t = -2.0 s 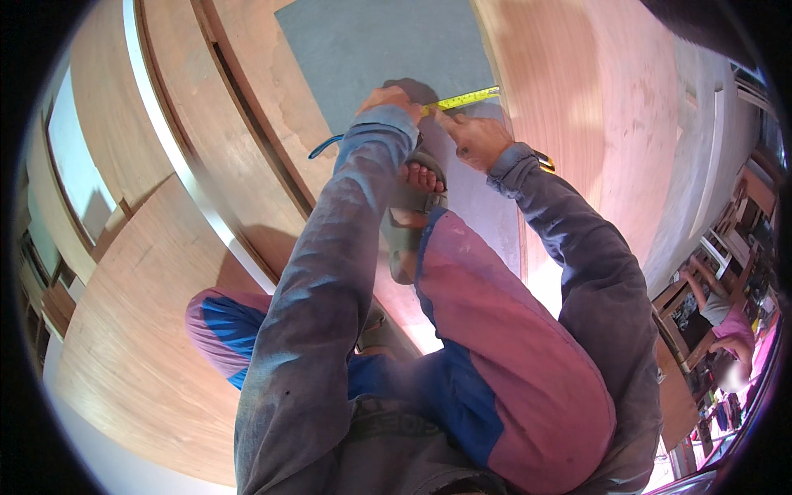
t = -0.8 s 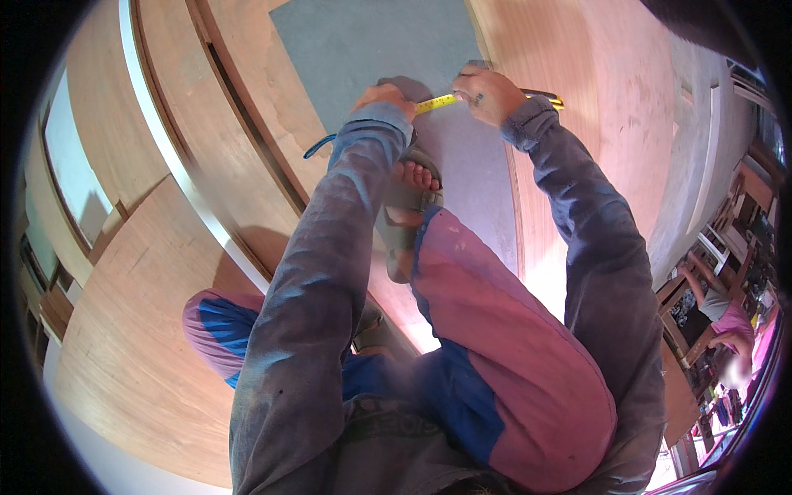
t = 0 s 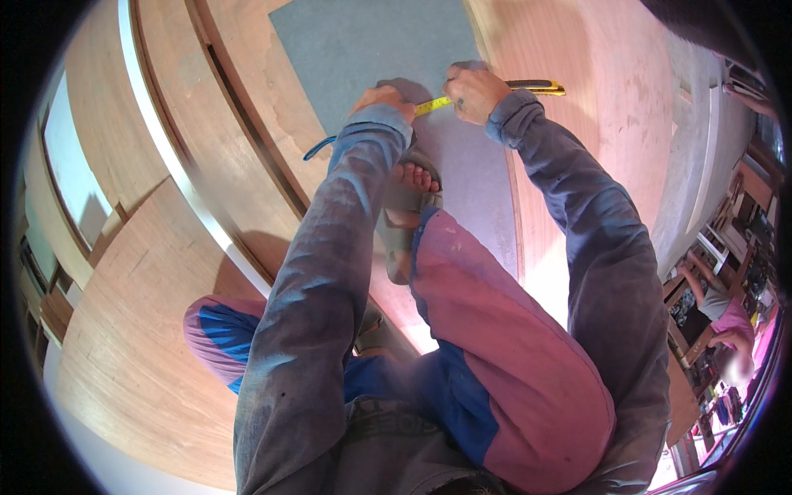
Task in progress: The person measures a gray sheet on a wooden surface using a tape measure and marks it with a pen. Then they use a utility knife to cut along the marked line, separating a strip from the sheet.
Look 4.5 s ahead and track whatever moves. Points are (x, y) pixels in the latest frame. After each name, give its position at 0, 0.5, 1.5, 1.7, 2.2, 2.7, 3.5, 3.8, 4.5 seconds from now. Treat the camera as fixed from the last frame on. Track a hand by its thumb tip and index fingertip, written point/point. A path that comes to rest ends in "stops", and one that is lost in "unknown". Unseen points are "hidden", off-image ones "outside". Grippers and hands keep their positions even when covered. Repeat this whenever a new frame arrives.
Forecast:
yellow and black utility knife: (532, 87) (526, 72) (553, 122) (550, 122) (549, 116) (542, 110) (536, 97) (535, 94) (509, 53)

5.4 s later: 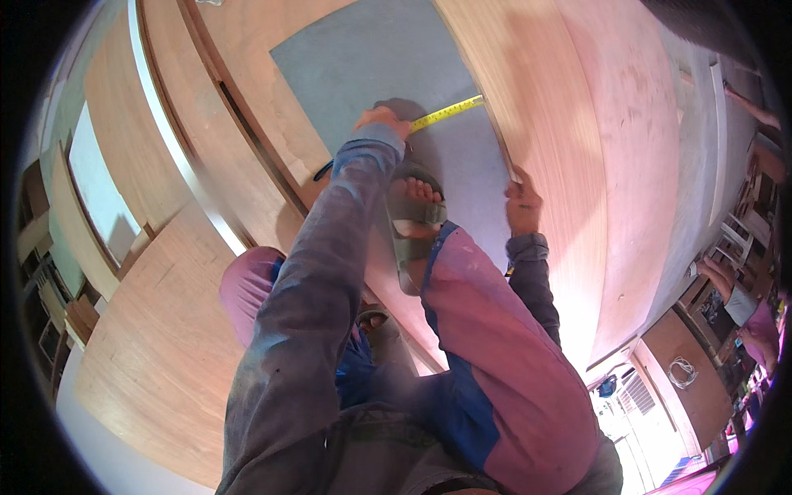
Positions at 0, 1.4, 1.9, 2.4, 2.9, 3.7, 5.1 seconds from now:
yellow tape measure: (423, 123) (285, 227) (237, 297) hidden hidden hidden hidden
yellow and black utility knife: (510, 270) (498, 221) (494, 203) (410, 173) (384, 187) (397, 179) (398, 173)
left hand: (410, 122)/(386, 125) (277, 241)/(268, 243) (232, 266)/(230, 264) (290, 294)/(276, 293) (304, 310)/(290, 307) (309, 313)/(291, 311) (309, 299)/(288, 298)
right hand: (513, 186)/(513, 167) (524, 167)/(528, 151) (526, 194)/(534, 181) (419, 196)/(416, 159) (407, 208)/(390, 172) (420, 206)/(397, 173) (409, 212)/(402, 165)

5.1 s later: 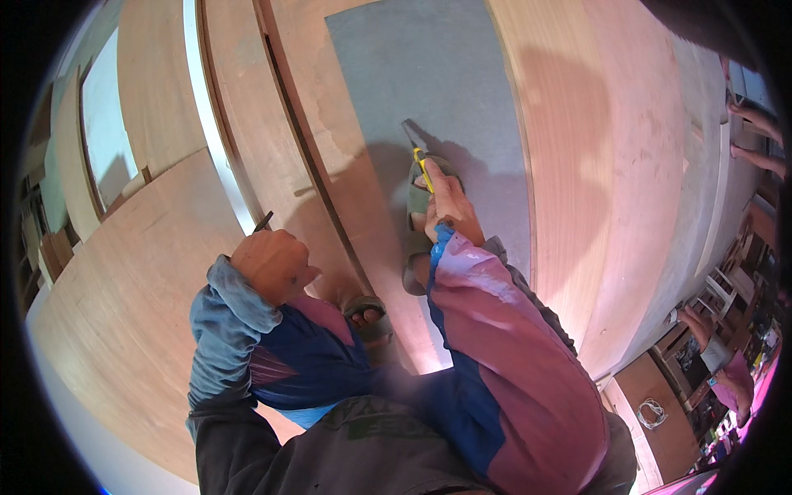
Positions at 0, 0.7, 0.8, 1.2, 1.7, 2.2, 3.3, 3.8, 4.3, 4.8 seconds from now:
yellow and black utility knife: (423, 167) (446, 158) (451, 158) (444, 148) (448, 161) (451, 149) (454, 153) (454, 158) (418, 171) (408, 175)
left hand: (311, 277)/(287, 272) (311, 275)/(290, 270) (313, 275)/(291, 270) (316, 271)/(295, 264) (315, 270)/(291, 263) (321, 265)/(293, 259) (322, 274)/(297, 261) (353, 351)/(352, 338) (350, 348)/(339, 347) (348, 348)/(342, 348)
right hand: (427, 208)/(430, 160) (434, 197)/(453, 154) (441, 192)/(457, 151) (433, 209)/(450, 156) (433, 208)/(447, 159) (431, 211)/(455, 157) (461, 190)/(464, 152) (462, 190)/(464, 152) (436, 198)/(427, 165) (416, 198)/(426, 168)

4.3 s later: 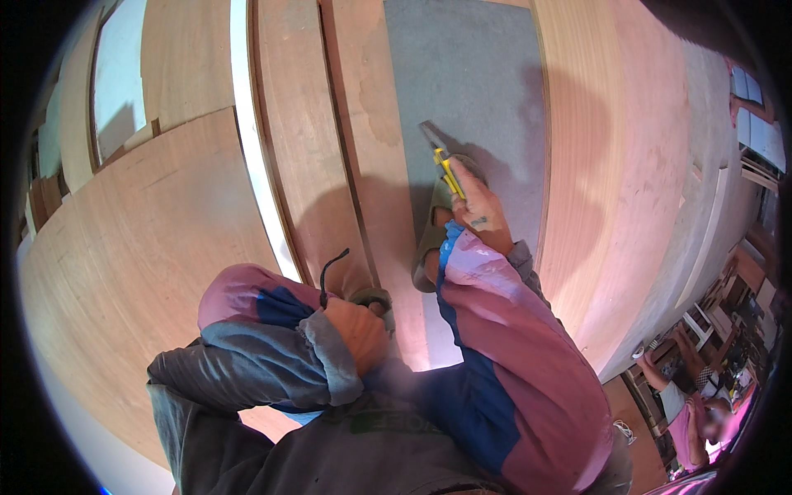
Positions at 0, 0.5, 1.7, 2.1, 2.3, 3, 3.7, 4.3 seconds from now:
yellow tape measure: hidden hidden hidden hidden (437, 254) (363, 194) (324, 163) hidden
yellow and black utility knife: (447, 170) (430, 172) (482, 165) (562, 150) (575, 180) hidden hidden (450, 306)
left hand: (359, 340)/(347, 339) (358, 340)/(351, 339) (374, 338)/(364, 320) (370, 329)/(380, 310) (451, 308)/(479, 249) unknown
right hand: (460, 199)/(457, 165) (435, 196)/(450, 168) (476, 194)/(493, 159) (548, 180)/(571, 152) (557, 194)/(582, 182) (474, 274)/(484, 269) (454, 194)/(461, 183) (434, 310)/(438, 309)

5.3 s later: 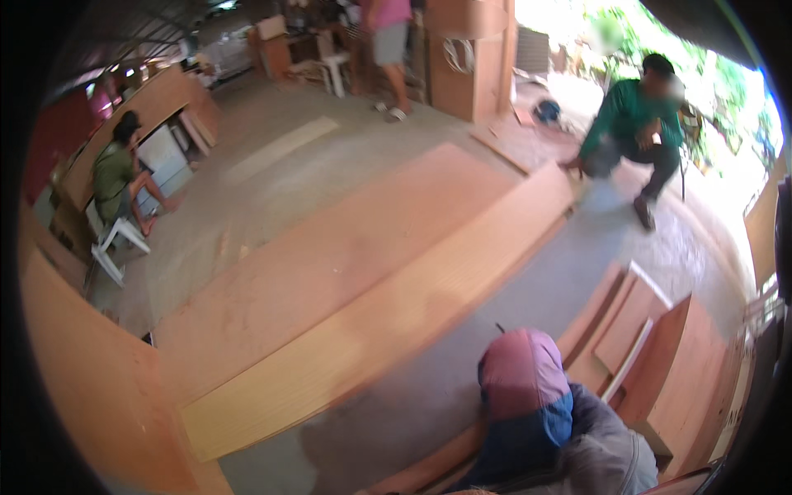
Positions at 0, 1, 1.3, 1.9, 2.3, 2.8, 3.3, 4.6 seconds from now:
yellow tape measure: hidden (270, 366) (409, 222) (550, 269) (580, 281) (546, 288) (544, 262) (533, 200)
yellow and black utility knife: (500, 328) (604, 319) (603, 322) (606, 326) (606, 328) (556, 298) (575, 294) (608, 282)
left hand: (341, 435)/(339, 435) (284, 342)/(291, 354) (418, 213)/(414, 226) (555, 274)/(552, 270) (582, 285)/(581, 281) (546, 292)/(555, 290) (542, 264)/(549, 272) (527, 212)/(522, 209)
right hand: (518, 353)/(520, 348) (602, 330)/(611, 320) (601, 331)/(613, 320) (605, 336)/(616, 322) (604, 339)/(614, 326) (551, 287)/(553, 302) (564, 285)/(570, 298) (601, 281)/(610, 285)

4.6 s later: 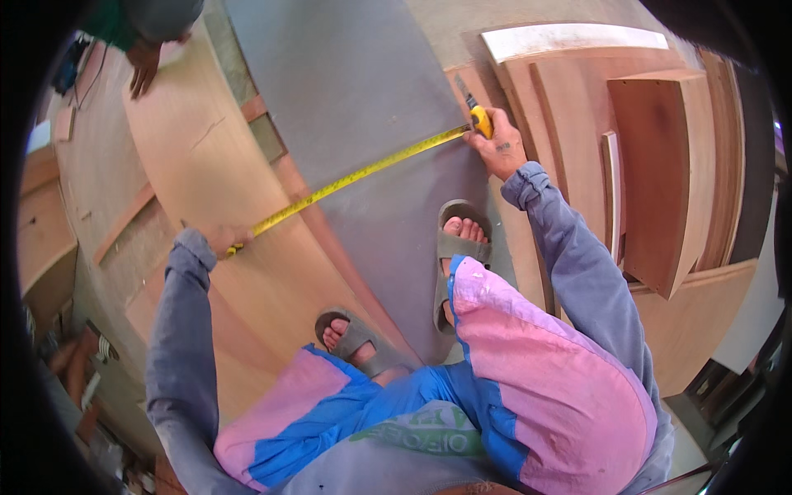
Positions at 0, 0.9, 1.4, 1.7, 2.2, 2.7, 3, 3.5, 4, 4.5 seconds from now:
yellow tape measure: (235, 246) (283, 209) (282, 213) (328, 186) (367, 167) (368, 166) (370, 166) (442, 136) stops
yellow and black utility knife: (479, 116) (505, 127) (416, 173) (421, 159) (413, 164) (481, 98) (465, 103) (467, 100) (469, 111) (477, 100)
left hand: (249, 234)/(241, 241) (235, 254)/(263, 214) (236, 246)/(272, 213) (280, 221)/(318, 183) (321, 205)/(352, 163) (323, 192)/(359, 163) (326, 195)/(361, 163) (403, 167)/(426, 138) (401, 166)/(421, 139) (396, 173)/(429, 140)
right hand: (469, 131)/(484, 112) (502, 147)/(504, 119) (434, 189)/(423, 169) (433, 173)/(426, 156) (423, 174)/(415, 156) (476, 115)/(481, 117) (457, 120)/(465, 116) (458, 122)/(466, 114) (461, 123)/(460, 115) (477, 126)/(479, 120)

